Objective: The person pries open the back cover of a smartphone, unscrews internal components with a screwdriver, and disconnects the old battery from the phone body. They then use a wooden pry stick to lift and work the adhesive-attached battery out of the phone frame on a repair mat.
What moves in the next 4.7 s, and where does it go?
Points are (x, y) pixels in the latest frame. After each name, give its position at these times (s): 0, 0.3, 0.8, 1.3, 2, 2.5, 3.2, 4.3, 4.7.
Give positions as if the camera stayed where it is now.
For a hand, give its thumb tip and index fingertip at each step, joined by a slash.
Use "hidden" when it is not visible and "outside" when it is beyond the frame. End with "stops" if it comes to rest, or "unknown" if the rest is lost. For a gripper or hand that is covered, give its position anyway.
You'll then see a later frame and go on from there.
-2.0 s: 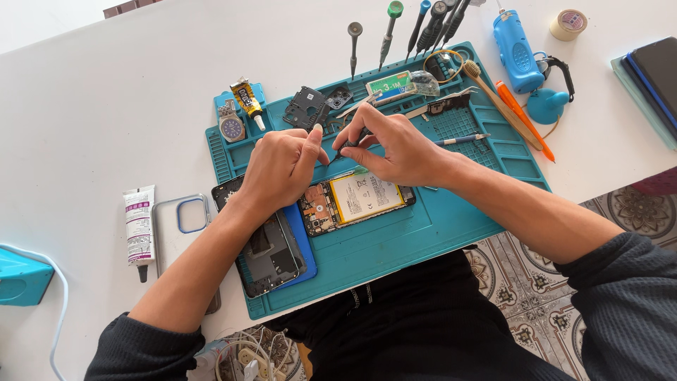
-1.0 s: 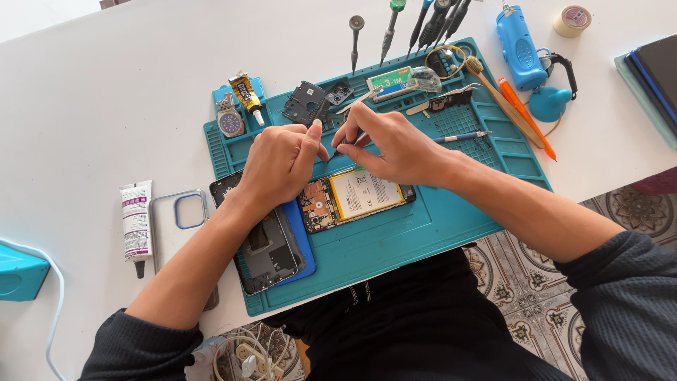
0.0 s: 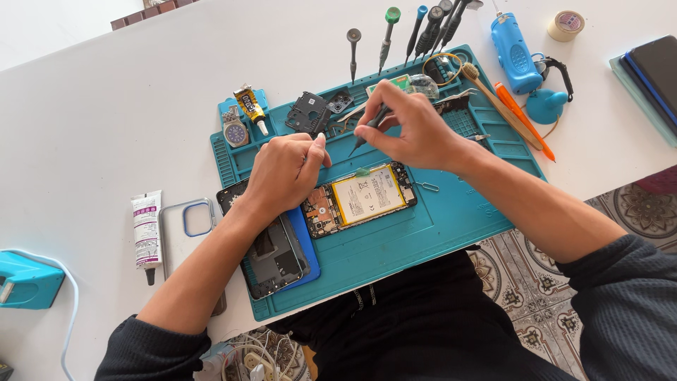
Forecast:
gray precision screwdriver: (369, 129) (370, 132) (369, 133) (369, 132) (366, 133) (364, 134) (359, 158) (352, 166) (355, 164)
left hand: (321, 139)/(324, 167) (321, 139)/(322, 167) (322, 139)/(324, 167) (322, 140)/(324, 167) (346, 176)/(336, 165) (345, 177)/(335, 169) (339, 165)/(335, 160) stops
right hand: (359, 131)/(371, 118) (360, 136)/(371, 122) (359, 135)/(369, 122) (355, 136)/(369, 121) (351, 140)/(364, 126) (350, 143)/(361, 127) (346, 167)/(339, 158) (340, 172)/(338, 161) (341, 174)/(343, 160)

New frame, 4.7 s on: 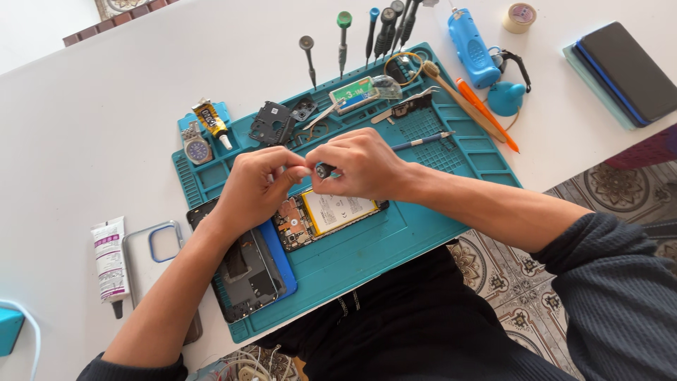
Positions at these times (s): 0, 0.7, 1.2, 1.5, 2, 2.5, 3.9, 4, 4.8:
gray precision screwdriver: (325, 170) (328, 165) (326, 164) (325, 165) (323, 165) (331, 155) (326, 152) (326, 150) (317, 169)
left hand: (307, 171)/(304, 170) (304, 168)/(304, 166) (301, 169)/(301, 166) (301, 169)/(301, 165) (303, 175)/(299, 166) (296, 165)/(292, 160) (301, 169)/(310, 148) (301, 171)/(310, 151) (307, 181)/(308, 173)
right hand: (312, 182)/(312, 167) (310, 171)/(314, 163) (310, 171)/(313, 162) (310, 173)/(313, 162) (311, 177)/(316, 163) (317, 162)/(319, 153) (308, 156)/(317, 147) (307, 158)/(315, 145) (319, 174)/(308, 163)

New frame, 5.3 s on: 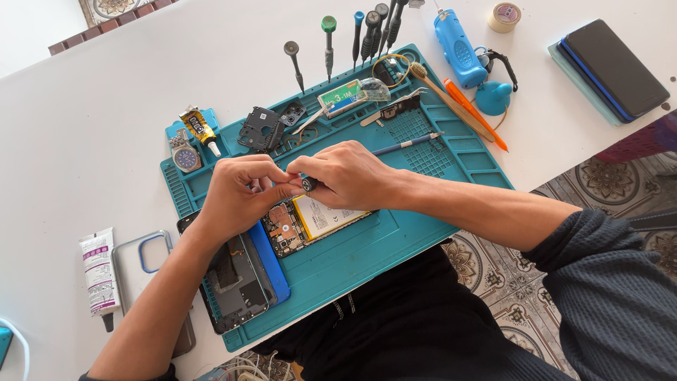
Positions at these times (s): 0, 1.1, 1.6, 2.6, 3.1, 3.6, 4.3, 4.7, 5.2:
gray precision screwdriver: (309, 183) (311, 187) (317, 173) (311, 181) (311, 187) (311, 191) (324, 170) (329, 157) (326, 161)
left hand: (297, 189)/(297, 183) (295, 196)/(294, 192) (293, 186)/(298, 172) (303, 196)/(303, 185) (304, 199)/(299, 187) (302, 196)/(289, 195) (291, 181)/(288, 175) (270, 163)/(262, 164) (279, 169)/(266, 169)
right hand: (310, 188)/(294, 173) (298, 201)/(297, 179) (305, 182)/(301, 170) (306, 189)/(295, 174) (313, 188)/(287, 172) (316, 189)/(277, 172) (297, 181)/(293, 169) (299, 165)/(300, 157) (299, 171)/(300, 165)

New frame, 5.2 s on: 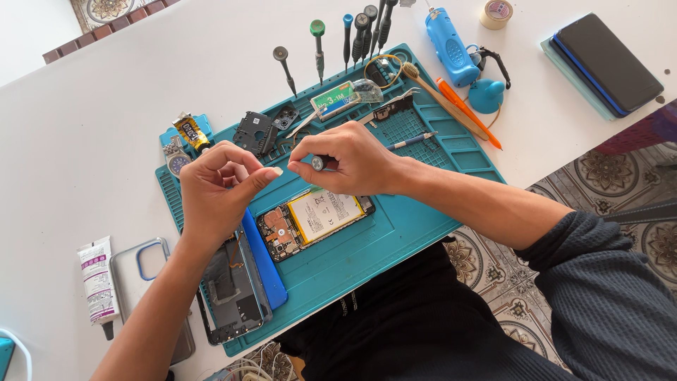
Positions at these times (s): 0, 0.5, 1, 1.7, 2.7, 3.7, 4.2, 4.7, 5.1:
gray precision screwdriver: (320, 163) (319, 166) (317, 159) (277, 151) (281, 149) (315, 117) (341, 127) (338, 154) (338, 154)
left hand: (274, 172)/(261, 173) (277, 175)/(265, 175) (265, 162)/(258, 164) (250, 176)/(232, 171) (248, 168)/(230, 175) (211, 215)/(208, 209) (257, 246)/(208, 209) (270, 247)/(218, 215) (331, 319)/(317, 246)
right hand: (294, 174)/(295, 168) (294, 176)/(297, 171) (294, 167)/(297, 163) (312, 130)/(314, 130) (312, 122)/(323, 134) (322, 101)/(339, 106) (348, 132)/(351, 119) (373, 104)/(372, 97) (379, 66)/(379, 62)

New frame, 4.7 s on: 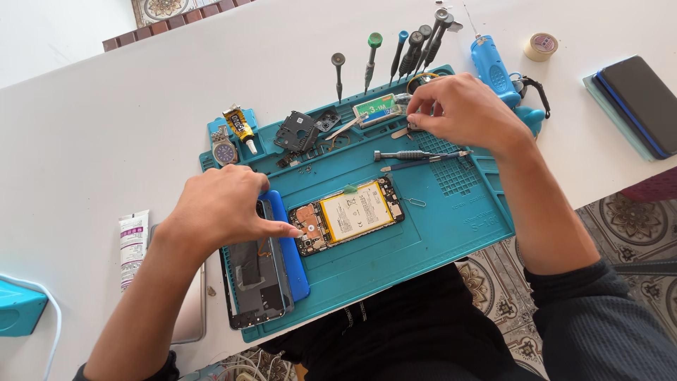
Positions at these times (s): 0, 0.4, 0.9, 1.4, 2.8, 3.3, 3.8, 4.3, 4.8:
wooden-handled brush: (483, 124) (483, 124) (483, 124) (491, 105) (408, 166) (375, 174) (389, 175) (403, 161) (398, 184)
left hand: (297, 243)/(250, 206) (351, 320)/(344, 247) (395, 342)/(421, 300) (393, 309)/(410, 283) (396, 319)/(406, 285) (398, 325)/(408, 284) (398, 323)/(409, 287) (397, 327)/(409, 285) (395, 328)/(408, 284)
right hand: (412, 119)/(411, 112) (422, 84)/(422, 80) (466, 115)/(472, 107) (472, 93)/(473, 88) (397, 183)/(398, 175) (369, 183)/(360, 181) (385, 181)/(373, 177) (394, 166)/(391, 159) (384, 201)/(374, 193)

